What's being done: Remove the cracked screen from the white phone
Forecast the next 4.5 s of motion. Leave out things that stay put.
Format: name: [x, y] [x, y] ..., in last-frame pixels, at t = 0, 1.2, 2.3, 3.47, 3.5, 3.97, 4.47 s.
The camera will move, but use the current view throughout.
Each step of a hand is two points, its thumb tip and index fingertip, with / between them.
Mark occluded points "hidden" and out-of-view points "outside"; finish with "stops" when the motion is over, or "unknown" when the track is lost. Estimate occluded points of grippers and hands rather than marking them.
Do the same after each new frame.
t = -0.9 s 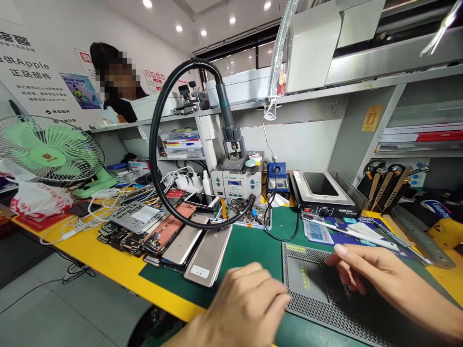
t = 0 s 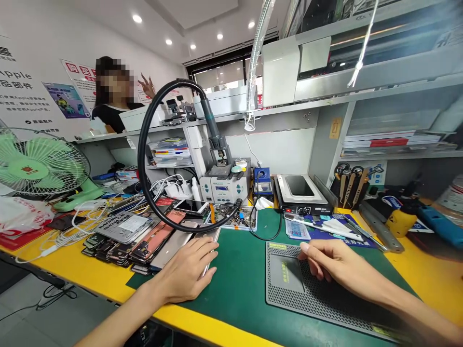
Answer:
left hand: [213, 268]/[220, 256] [310, 248]/[297, 249] [317, 268]/[302, 269] [313, 269]/[303, 271] stops
right hand: [299, 245]/[312, 270] [298, 249]/[302, 263] [286, 201]/[288, 191] [290, 200]/[289, 192] [291, 198]/[290, 191] [293, 189]/[297, 186] [291, 189]/[294, 185]

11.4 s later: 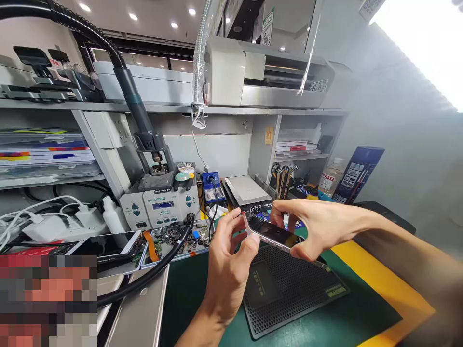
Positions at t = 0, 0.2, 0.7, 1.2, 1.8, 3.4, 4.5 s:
white phone with cracked black screen: [275, 235] [274, 237] [271, 239] [266, 256] [274, 257] [274, 286] [278, 281]
left hand: [255, 230]/[243, 210] [251, 229]/[241, 210] [243, 224]/[236, 212] [228, 220]/[242, 216] [243, 229]/[263, 226] [243, 222]/[240, 226] [263, 277]/[253, 257]
right hand: [299, 253]/[285, 229] [295, 255]/[283, 230] [282, 257]/[278, 232] [299, 283]/[288, 252] [307, 293]/[301, 258] [259, 214]/[264, 211] [285, 224]/[285, 221]

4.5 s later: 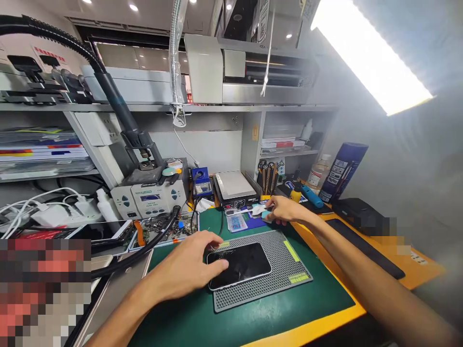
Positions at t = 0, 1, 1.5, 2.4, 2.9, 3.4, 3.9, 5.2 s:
small light-blue pry tool: [266, 214] [250, 234] [247, 235] [244, 239] [244, 236] [245, 233] [252, 237] [232, 242]
left hand: [226, 262]/[223, 246] [208, 287]/[220, 240] [210, 286]/[220, 241] [212, 284]/[222, 240] [212, 284]/[220, 241] [211, 279]/[224, 241] [205, 280]/[223, 247] [210, 284]/[222, 245]
right hand: [265, 218]/[266, 215] [251, 233]/[247, 237] [249, 236]/[246, 240] [247, 238]/[244, 243] [246, 238]/[247, 240] [248, 235]/[247, 237] [252, 238]/[253, 242] [233, 242]/[231, 246]

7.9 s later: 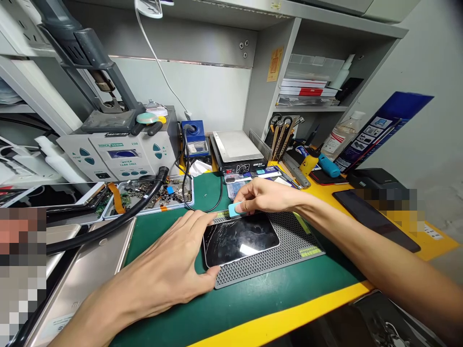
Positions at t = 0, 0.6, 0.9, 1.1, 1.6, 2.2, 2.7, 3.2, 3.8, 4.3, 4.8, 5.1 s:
small light-blue pry tool: [234, 209] [235, 209] [234, 209] [235, 210] [236, 209] [236, 208] [253, 203] [252, 209] [249, 208] [267, 220] [265, 252] [266, 252]
right hand: [239, 211]/[246, 215] [238, 212]/[242, 213] [239, 212]/[243, 214] [238, 212]/[241, 212] [238, 212]/[239, 212] [239, 212]/[240, 212] [256, 206]/[254, 209] [255, 210]/[254, 214] [254, 209]/[254, 210] [272, 222]/[265, 222] [275, 256]/[267, 256] [276, 257]/[267, 256]

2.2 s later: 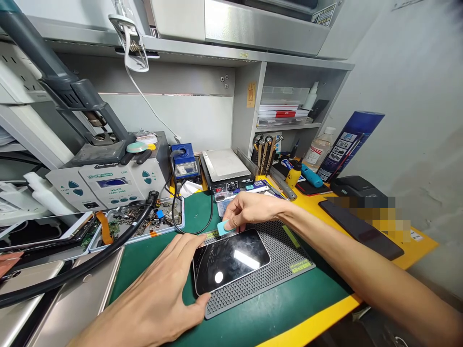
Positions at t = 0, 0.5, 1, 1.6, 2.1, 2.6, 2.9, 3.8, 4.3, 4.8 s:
small light-blue pry tool: [224, 227] [240, 221] [240, 227] [238, 225] [253, 238] [253, 271] [253, 272] [252, 271] [251, 278] [254, 285]
left hand: [198, 285]/[214, 240] [197, 284]/[215, 238] [199, 283]/[214, 237] [200, 281]/[211, 238] [202, 283]/[214, 240] [208, 290]/[216, 239] stops
right hand: [227, 231]/[229, 231] [242, 224]/[242, 227] [242, 227]/[242, 231] [242, 227]/[243, 227] [257, 239]/[252, 240] [263, 275]/[255, 275] [264, 276]/[255, 276] [265, 277]/[255, 276] [271, 282]/[255, 285] [279, 294]/[258, 286]

